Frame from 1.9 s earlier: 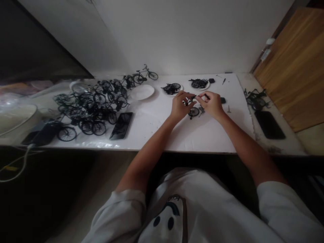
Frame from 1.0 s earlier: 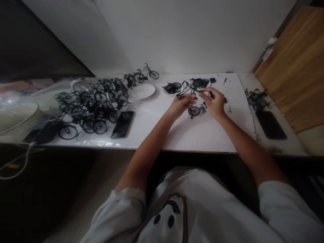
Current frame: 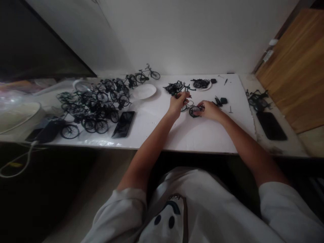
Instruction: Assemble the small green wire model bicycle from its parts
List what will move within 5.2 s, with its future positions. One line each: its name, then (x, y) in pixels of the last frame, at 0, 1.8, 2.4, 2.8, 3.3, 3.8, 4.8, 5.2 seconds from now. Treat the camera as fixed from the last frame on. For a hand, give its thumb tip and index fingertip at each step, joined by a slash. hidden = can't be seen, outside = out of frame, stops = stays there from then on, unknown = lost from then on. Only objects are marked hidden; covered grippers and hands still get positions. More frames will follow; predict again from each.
green model bicycle frame: (185, 91) (189, 91) (191, 92) (192, 92) (192, 92) (187, 92) stops
black spoked model wheel: (195, 111) (202, 94) (202, 95) (202, 95) (202, 95) (198, 92) stops
left hand: (189, 92)/(188, 95) (192, 93)/(190, 95) (195, 97)/(193, 97) (195, 98)/(193, 98) (195, 98)/(193, 99) (192, 95)/(190, 96) stops
right hand: (194, 114)/(197, 107) (204, 88)/(205, 93) (204, 89)/(206, 94) (203, 89)/(206, 94) (203, 89)/(205, 94) (202, 110)/(205, 108) (205, 109)/(205, 109) (207, 110)/(205, 106)

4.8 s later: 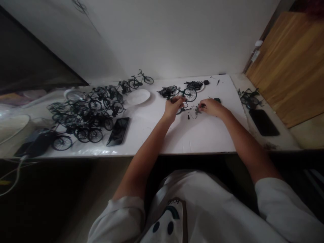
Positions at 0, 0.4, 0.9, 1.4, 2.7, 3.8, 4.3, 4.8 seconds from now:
right hand: (200, 110)/(199, 110) (201, 111)/(200, 107) (198, 109)/(195, 107) (197, 109)/(194, 108) (198, 110)/(196, 110) (194, 106)/(193, 106) (188, 103)/(192, 107) (190, 97)/(193, 101)

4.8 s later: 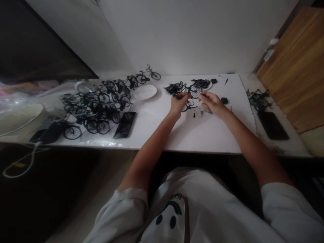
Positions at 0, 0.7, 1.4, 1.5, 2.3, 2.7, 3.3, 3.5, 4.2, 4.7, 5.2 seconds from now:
left hand: (191, 94)/(189, 96) (194, 97)/(193, 98) (195, 98)/(194, 98) (196, 98)/(194, 98) (196, 98)/(194, 98) (195, 97)/(193, 97) (195, 98)/(193, 98) (195, 97)/(193, 98) (198, 99)/(194, 98) (198, 98)/(194, 98) (196, 96)/(192, 96)
right hand: (198, 95)/(200, 99) (200, 93)/(201, 96) (201, 93)/(201, 96) (201, 93)/(201, 97) (200, 94)/(203, 97) (199, 93)/(202, 98) (200, 92)/(203, 98) (200, 93)/(203, 98) (202, 91)/(204, 94) (199, 91)/(202, 93) (204, 89)/(203, 95)

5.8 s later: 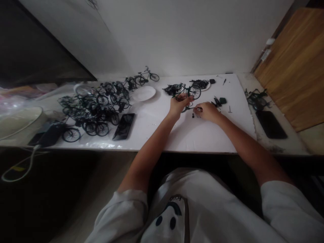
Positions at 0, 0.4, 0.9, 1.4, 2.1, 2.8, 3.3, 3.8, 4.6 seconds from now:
right hand: (194, 111)/(194, 111) (195, 112)/(194, 112) (195, 112)/(194, 111) (200, 110)/(201, 109) (198, 118)/(203, 116) (198, 118)/(202, 114) (200, 117)/(197, 116) (199, 115)/(197, 116) (199, 97)/(196, 98)

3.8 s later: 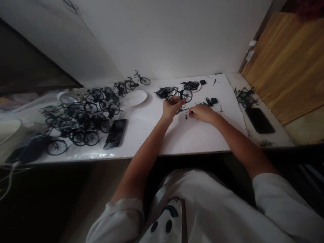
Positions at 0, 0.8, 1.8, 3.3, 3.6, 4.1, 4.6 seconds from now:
right hand: (192, 115)/(190, 117) (190, 98)/(188, 99) (191, 98)/(191, 98) (189, 99)/(191, 100) (189, 98)/(191, 97) (190, 96)/(194, 101) (194, 93)/(194, 93)

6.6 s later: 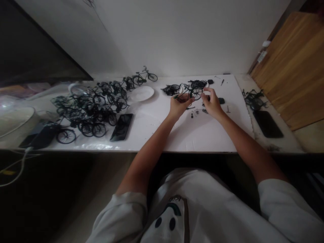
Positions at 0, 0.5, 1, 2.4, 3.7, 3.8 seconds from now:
right hand: (201, 92)/(202, 89) (198, 97)/(199, 97) (200, 94)/(201, 102) stops

